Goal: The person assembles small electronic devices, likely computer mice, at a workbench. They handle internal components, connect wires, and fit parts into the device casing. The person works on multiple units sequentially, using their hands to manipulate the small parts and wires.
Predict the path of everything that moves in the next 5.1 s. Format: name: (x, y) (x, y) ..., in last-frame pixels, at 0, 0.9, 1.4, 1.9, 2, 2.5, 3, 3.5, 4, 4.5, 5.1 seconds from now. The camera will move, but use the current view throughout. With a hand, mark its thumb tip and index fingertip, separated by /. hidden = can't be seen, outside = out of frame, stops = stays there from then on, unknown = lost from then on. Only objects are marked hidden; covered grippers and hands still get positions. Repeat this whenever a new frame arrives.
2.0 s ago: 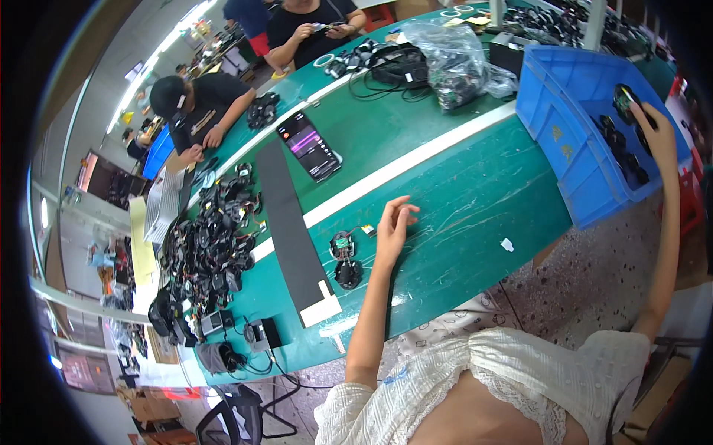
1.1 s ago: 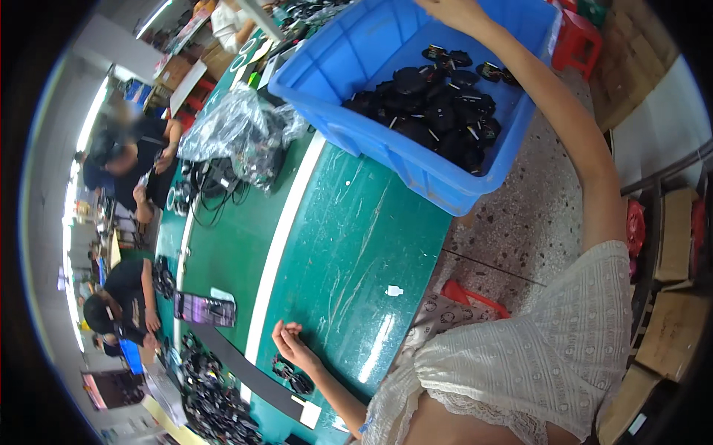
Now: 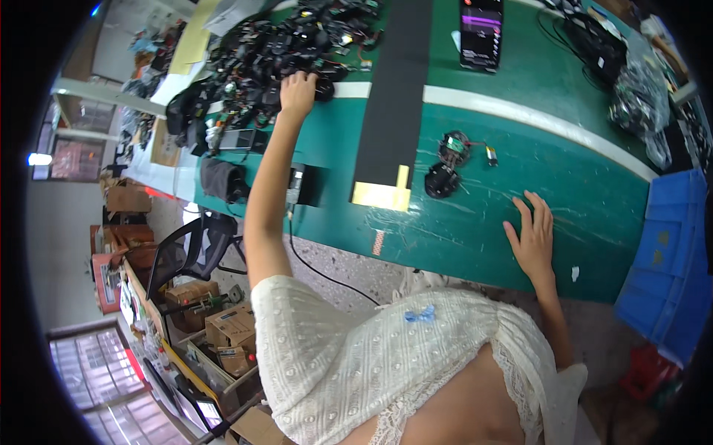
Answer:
black two-part device with green circuit board and wired battery: (448, 164) (506, 153) (500, 160) (495, 145) (492, 141) (498, 151) (505, 170) stops
left hand: (307, 91)/(315, 76) (510, 138)/(504, 123) (492, 138)/(484, 114) (482, 124)/(488, 110) (477, 120)/(486, 108) (494, 122)/(498, 109) (503, 131)/(508, 123) (473, 52)/(438, 30) (446, 32)/(449, 38) (321, 86)/(315, 85) (393, 181)/(392, 160)
right hand: (510, 224)/(519, 200) (520, 166)/(534, 140) (523, 151)/(531, 138) (524, 131)/(533, 122) (518, 125)/(524, 116) (533, 123)/(531, 115) (528, 148)/(526, 140) (526, 156)/(529, 151) (523, 165)/(524, 159) (527, 166)/(527, 157) (529, 162)/(529, 152)

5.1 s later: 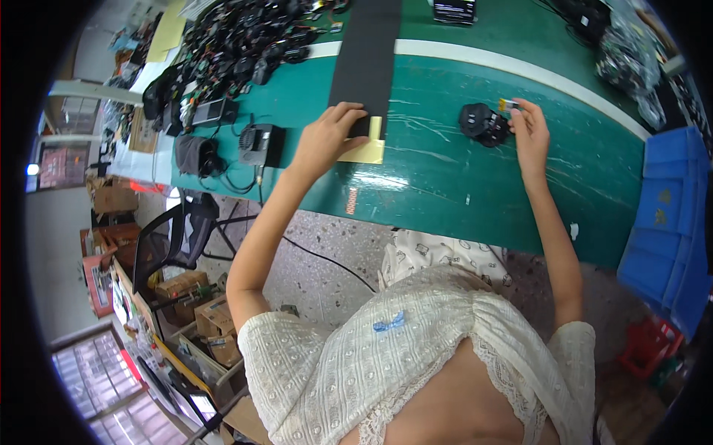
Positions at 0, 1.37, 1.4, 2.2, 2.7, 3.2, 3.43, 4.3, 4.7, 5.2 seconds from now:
black two-part device with green circuit board and wired battery: (485, 123) (511, 134) (511, 135) (509, 137) (503, 138) (503, 138) (503, 138) (497, 123) (485, 101) (492, 96)
left hand: (365, 137)/(363, 115) (354, 135)/(353, 128) (354, 135)/(355, 125) (355, 134)/(362, 113) (360, 119)/(351, 119) (356, 119)/(356, 115) (360, 135)/(361, 129) (500, 115)/(499, 102) (482, 90)/(482, 86) (477, 90)/(478, 69)
right hand: (513, 111)/(512, 101) (533, 122)/(538, 113) (533, 122)/(539, 113) (539, 123)/(544, 113) (542, 124)/(545, 113) (540, 121)/(543, 111) (537, 120)/(539, 110) (558, 104)/(552, 95) (515, 104)/(517, 98) (511, 116)/(513, 92)

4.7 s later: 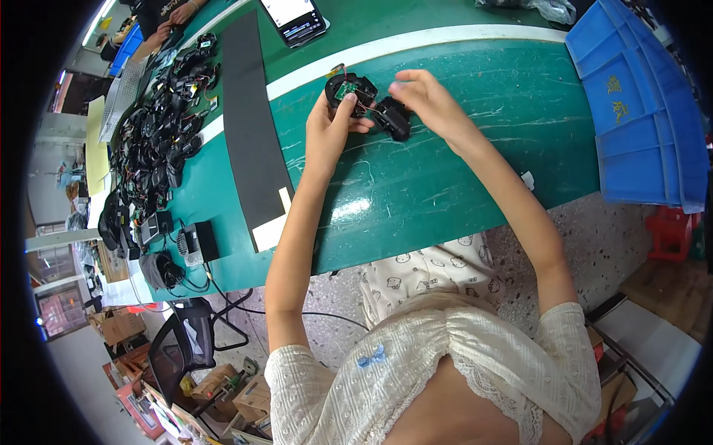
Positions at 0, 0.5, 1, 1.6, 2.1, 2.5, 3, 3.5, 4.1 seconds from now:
black two-part device with green circuit board and wired battery: (363, 102) (363, 93) (365, 91) (372, 86) (372, 87) (365, 89) (369, 99) (376, 99) (363, 91)
left hand: (352, 94)/(355, 88) (343, 98)/(338, 75) (352, 102)/(341, 62) (368, 111)/(347, 63) (366, 115)/(350, 70) (366, 108)/(346, 71) (375, 124)/(356, 80) (377, 123)/(360, 79) (363, 111)/(347, 76)
right hand: (392, 86)/(399, 78) (389, 103)/(384, 76) (396, 93)/(388, 78) (417, 68)/(397, 65) (415, 72)/(399, 56) (390, 111)/(381, 94) (393, 104)/(386, 95) (409, 81)/(403, 81) (389, 114)/(392, 96)

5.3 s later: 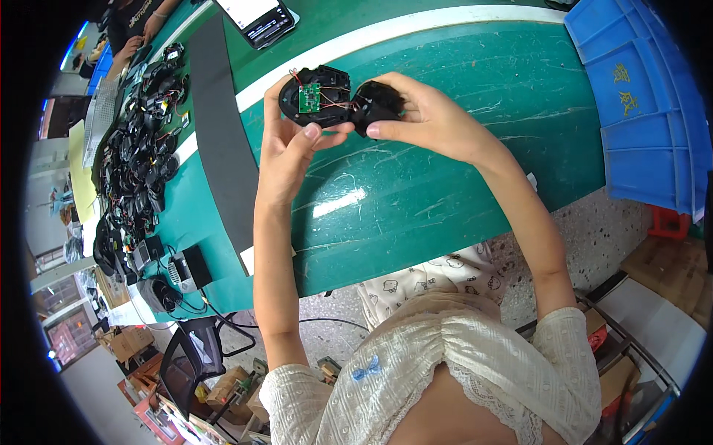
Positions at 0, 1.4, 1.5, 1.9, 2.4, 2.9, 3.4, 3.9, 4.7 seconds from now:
black two-part device with green circuit board and wired battery: (332, 99) (371, 99) (353, 114) (346, 114) (312, 103) (308, 111) (314, 115) (320, 119) (313, 115)
left hand: (324, 123)/(301, 77) (376, 139)/(352, 91) (375, 142)/(353, 97) (360, 130)/(360, 88) (315, 103)/(315, 71) (345, 118)/(316, 72) (364, 128)/(318, 76) (377, 137)/(331, 81) (369, 135)/(317, 77)
right hand: (368, 131)/(365, 90) (391, 81)/(392, 77) (372, 94)/(362, 86) (397, 83)/(372, 76) (361, 126)/(359, 110) (373, 123)/(365, 103) (372, 112)/(367, 103) (380, 103)/(376, 112) (379, 114)/(374, 97)

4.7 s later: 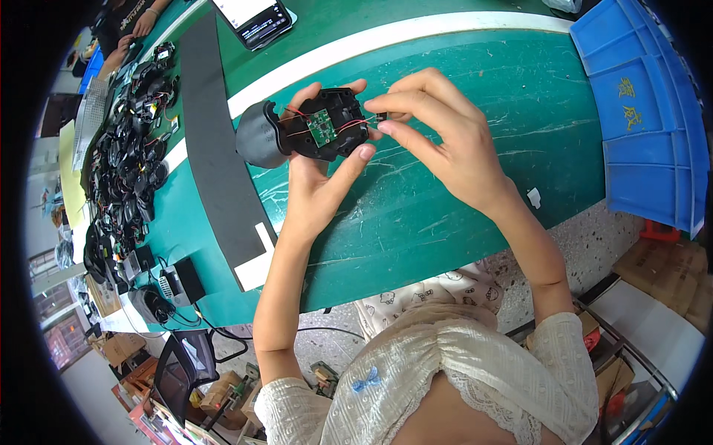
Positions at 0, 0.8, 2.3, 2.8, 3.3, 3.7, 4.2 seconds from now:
black two-part device with green circuit board and wired battery: (314, 128) (334, 142) (339, 145) (327, 143) (329, 146) (334, 149) (334, 151)
left hand: (374, 150)/(319, 85) (399, 166)/(344, 99) (401, 178)/(345, 104) (398, 171)/(338, 97) (397, 178)/(345, 100) (401, 190)/(354, 110) (403, 191)/(349, 115)
right hand: (387, 129)/(382, 110) (379, 129)/(383, 115) (390, 138)/(392, 123) (388, 136)/(385, 115) (385, 140)/(389, 125) (389, 148)/(398, 140) (390, 155)/(401, 144)

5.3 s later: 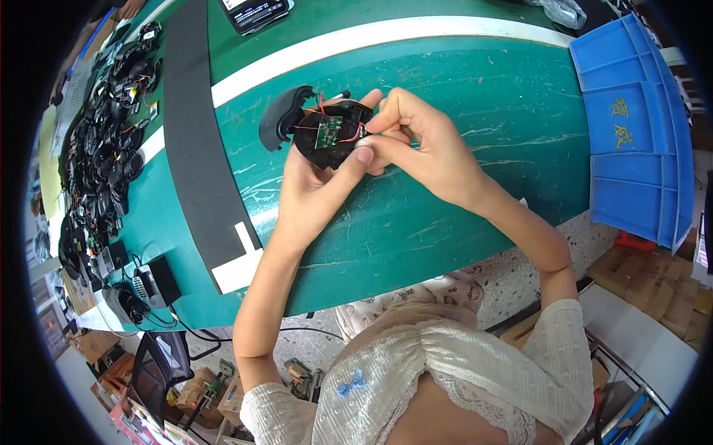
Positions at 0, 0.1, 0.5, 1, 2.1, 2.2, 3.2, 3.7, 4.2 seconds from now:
black two-part device with green circuit board and wired battery: (323, 131) (324, 132) (320, 131) (307, 130) (382, 169) (380, 170) (370, 163) stops
left hand: (371, 150)/(351, 104) (370, 149)/(356, 111) (354, 136)/(359, 121) (335, 128)/(334, 98) (385, 176)/(370, 139) (385, 182)/(370, 143) (372, 172)/(366, 148) (375, 176)/(369, 150) (366, 168)/(358, 143)
right hand: (370, 142)/(380, 132) (368, 144)/(380, 134) (362, 150)/(374, 138) (347, 161)/(354, 142) (392, 167)/(394, 143) (391, 172)/(390, 149) (384, 177)/(380, 149) (382, 178)/(383, 154) (384, 160)/(378, 141)

